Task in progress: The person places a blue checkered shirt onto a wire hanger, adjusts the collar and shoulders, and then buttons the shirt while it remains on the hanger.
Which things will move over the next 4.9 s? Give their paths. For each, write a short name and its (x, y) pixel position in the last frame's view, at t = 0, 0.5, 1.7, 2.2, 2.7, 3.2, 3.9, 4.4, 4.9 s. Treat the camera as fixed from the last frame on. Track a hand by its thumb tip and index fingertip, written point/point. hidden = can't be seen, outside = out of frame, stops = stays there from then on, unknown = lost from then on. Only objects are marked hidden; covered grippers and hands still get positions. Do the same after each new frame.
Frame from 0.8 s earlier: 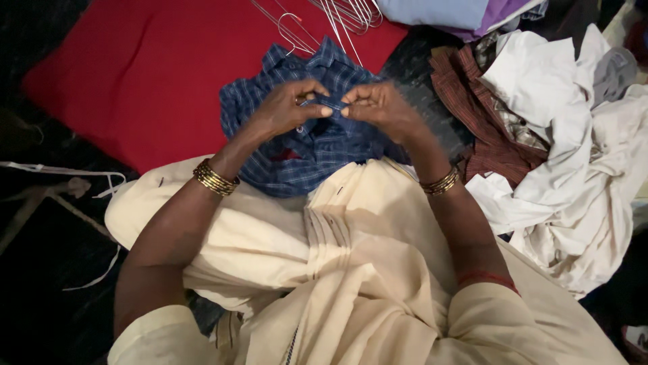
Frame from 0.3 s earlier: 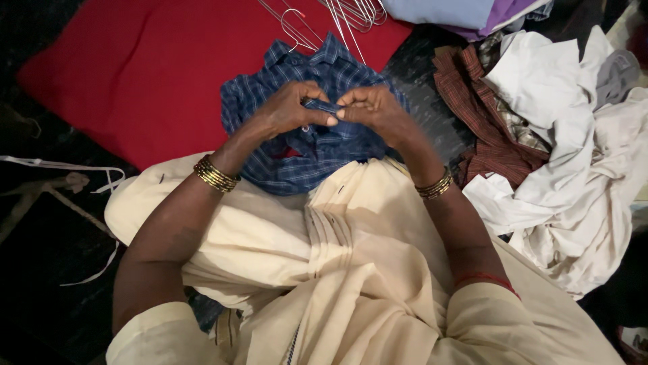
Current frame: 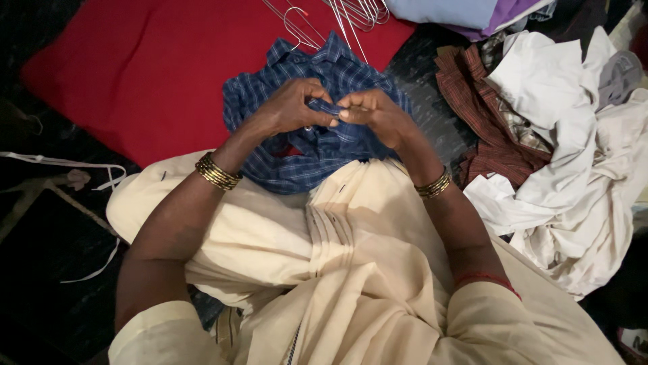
left hand: (334, 127)/(325, 116) (320, 130)/(327, 100) (317, 117)/(319, 108) (317, 117)/(315, 104) (317, 117)/(314, 105) (316, 112)/(314, 100) (316, 110)/(312, 102) (315, 108)/(310, 101) (319, 105)/(317, 101)
right hand: (341, 118)/(334, 118) (344, 114)/(343, 109) (344, 96)/(348, 87) (331, 106)/(334, 99) (330, 105)/(332, 98) (326, 107)/(326, 102) (326, 108)/(325, 103) (318, 116)/(323, 102) (324, 114)/(328, 100)

